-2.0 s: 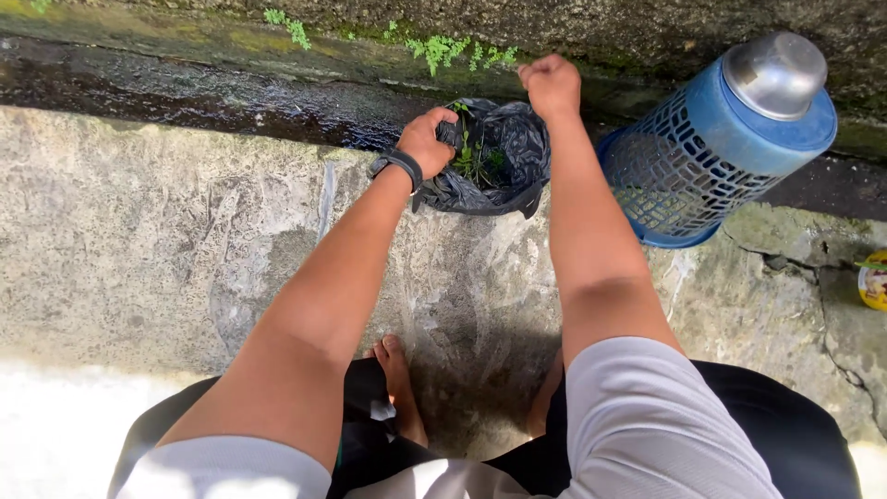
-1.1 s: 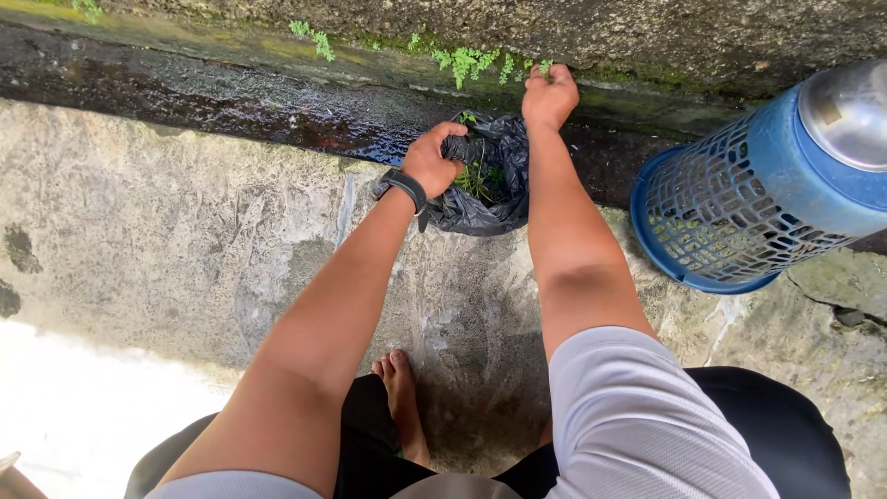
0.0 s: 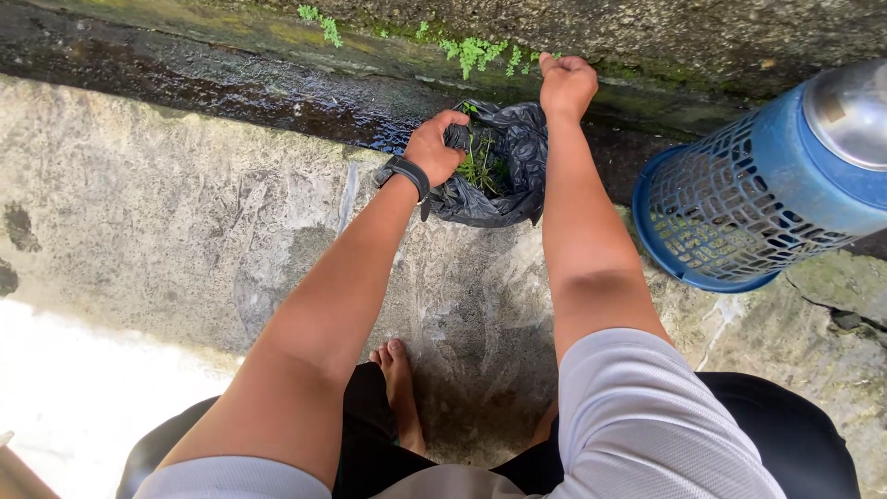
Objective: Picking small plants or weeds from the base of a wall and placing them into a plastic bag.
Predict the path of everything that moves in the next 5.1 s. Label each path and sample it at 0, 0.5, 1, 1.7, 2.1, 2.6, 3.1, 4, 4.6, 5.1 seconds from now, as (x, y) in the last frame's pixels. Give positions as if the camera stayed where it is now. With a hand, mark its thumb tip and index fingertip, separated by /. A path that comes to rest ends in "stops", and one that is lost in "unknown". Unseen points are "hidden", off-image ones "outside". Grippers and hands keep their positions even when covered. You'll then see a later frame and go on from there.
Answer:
left hand: (463, 153)/(464, 119) (460, 151)/(462, 118) (460, 156)/(462, 123) (454, 158)/(457, 125) (455, 158)/(456, 125) (450, 157)/(449, 125) (448, 154)/(449, 121) stops
right hand: (540, 53)/(552, 64) (538, 57)/(535, 60) (530, 80)/(535, 89) (546, 57)/(542, 61) (528, 61)/(521, 68) (523, 77)/(513, 76) (510, 60)/(523, 74) (488, 117)/(481, 121) (507, 64)/(507, 79) (501, 68)/(496, 71)

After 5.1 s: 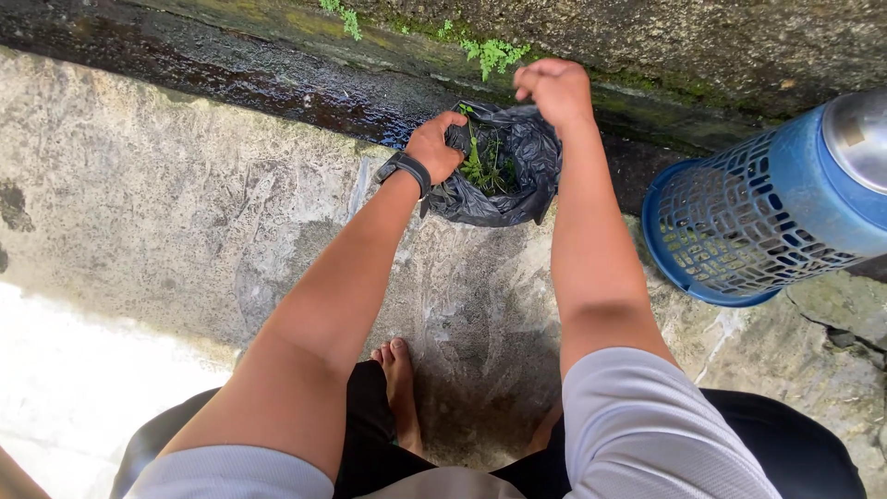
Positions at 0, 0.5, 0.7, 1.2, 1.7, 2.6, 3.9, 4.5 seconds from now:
right hand: (527, 70)/(522, 73) (517, 60)/(524, 75) (516, 54)/(517, 73) (520, 48)/(517, 56) (522, 58)/(517, 56) (522, 45)/(526, 64) (517, 48)/(524, 69) (536, 43)/(532, 44)

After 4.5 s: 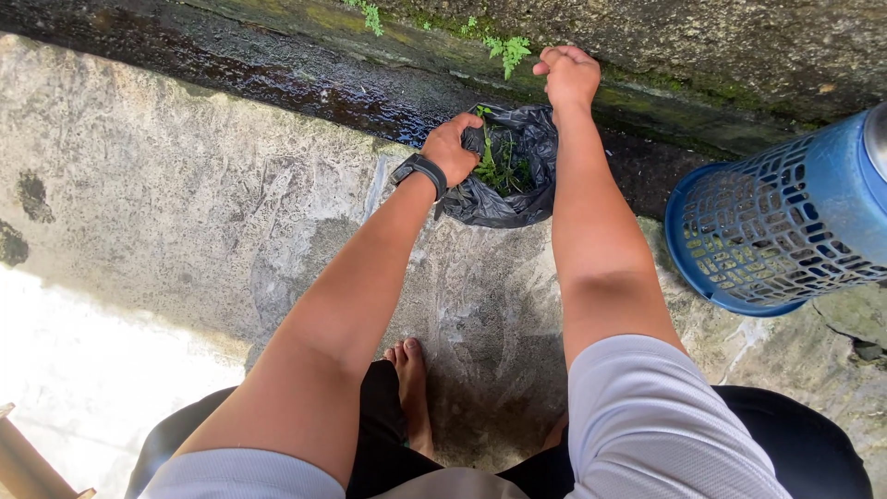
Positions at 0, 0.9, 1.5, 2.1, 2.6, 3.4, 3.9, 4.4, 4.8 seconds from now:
right hand: (549, 50)/(544, 50) (515, 38)/(518, 59) (529, 52)/(524, 55) (525, 46)/(530, 65) (532, 43)/(531, 50) (516, 54)/(522, 63) (522, 40)/(525, 58) (512, 136)/(521, 143) (532, 37)/(533, 49)

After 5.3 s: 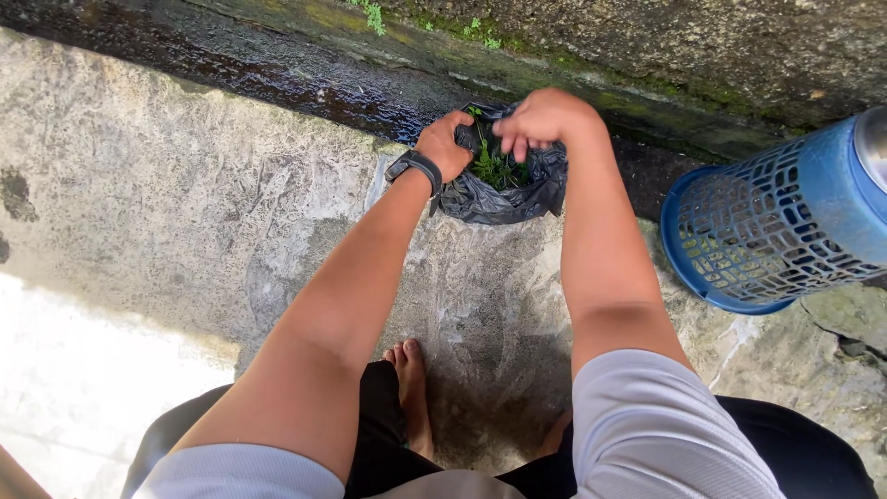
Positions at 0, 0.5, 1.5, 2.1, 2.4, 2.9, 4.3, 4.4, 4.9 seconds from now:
black plastic bag: (496, 169) (490, 161) stops
right hand: (495, 115)/(504, 133) (485, 23)/(486, 35) (502, 40)/(514, 56) (510, 36)/(515, 52) (517, 35)/(516, 43) (490, 126)/(502, 131) (518, 34)/(515, 41) (504, 53)/(505, 56) (493, 37)/(499, 45)

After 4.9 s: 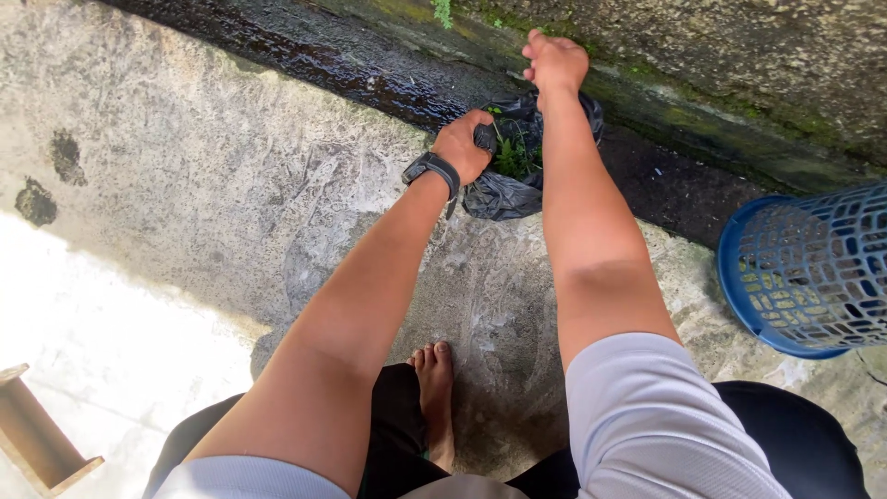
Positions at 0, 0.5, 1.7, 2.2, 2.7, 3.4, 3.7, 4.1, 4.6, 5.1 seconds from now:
black plastic bag: (513, 161) (507, 158) (503, 181) (476, 184) (432, 156) (418, 163) (427, 149) (431, 147) (437, 158) (441, 158)
left hand: (484, 150)/(487, 117) (483, 150)/(485, 116) (501, 153)/(506, 119) (468, 155)/(472, 142) (431, 133)/(439, 99) (410, 112)/(437, 98) (410, 100)/(427, 75) (428, 116)/(440, 87) (428, 127)/(443, 96) (428, 130)/(444, 100)
right hand: (534, 31)/(539, 40) (543, 24)/(537, 25) (522, 172)/(505, 175) (470, 143)/(481, 145) (445, 137)/(455, 138) (432, 142)/(439, 163) (471, 94)/(466, 94) (460, 103)/(455, 105) (479, 105)/(469, 104) (511, 86)/(525, 88)

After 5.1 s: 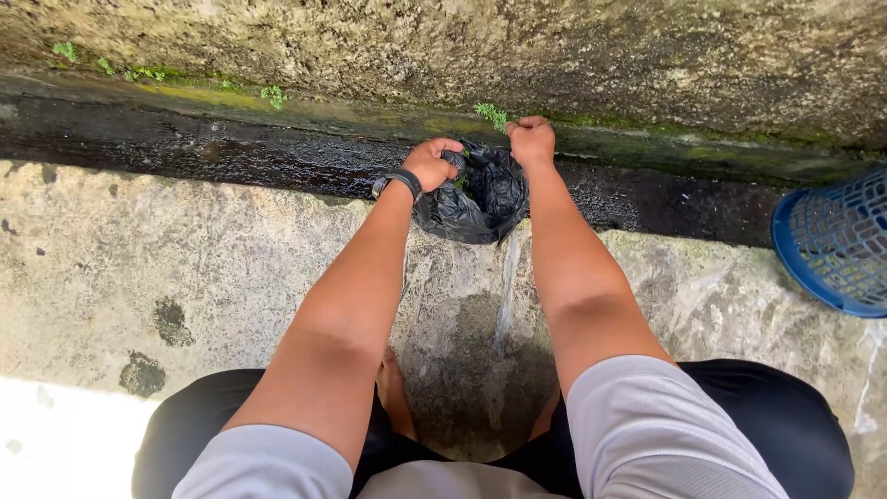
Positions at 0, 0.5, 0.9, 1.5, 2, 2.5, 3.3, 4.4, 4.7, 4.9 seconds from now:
black plastic bag: (471, 191) (479, 197) (481, 194) (479, 194) (481, 196) (462, 191) (308, 179) (199, 180) (212, 188) (223, 199)
small green fern sprig: (491, 115) (507, 114) (509, 105) hidden hidden hidden hidden hidden hidden hidden
left hand: (456, 172)/(461, 148) (465, 180)/(472, 155) (471, 173)/(479, 147) (465, 170)/(468, 148) (459, 179)/(462, 155) (442, 168)/(444, 144) (290, 164)/(291, 134) (163, 158)/(159, 134) (164, 174)/(174, 145) (166, 183)/(190, 155)
right hand: (509, 124)/(518, 123) (504, 115)/(519, 123) (516, 107)/(514, 110) (505, 143)/(508, 148) (575, 117)/(571, 119) (475, 159)/(473, 162) (303, 134)/(304, 121) (189, 109)/(194, 116) (274, 101)/(307, 104) (296, 110)/(342, 112)

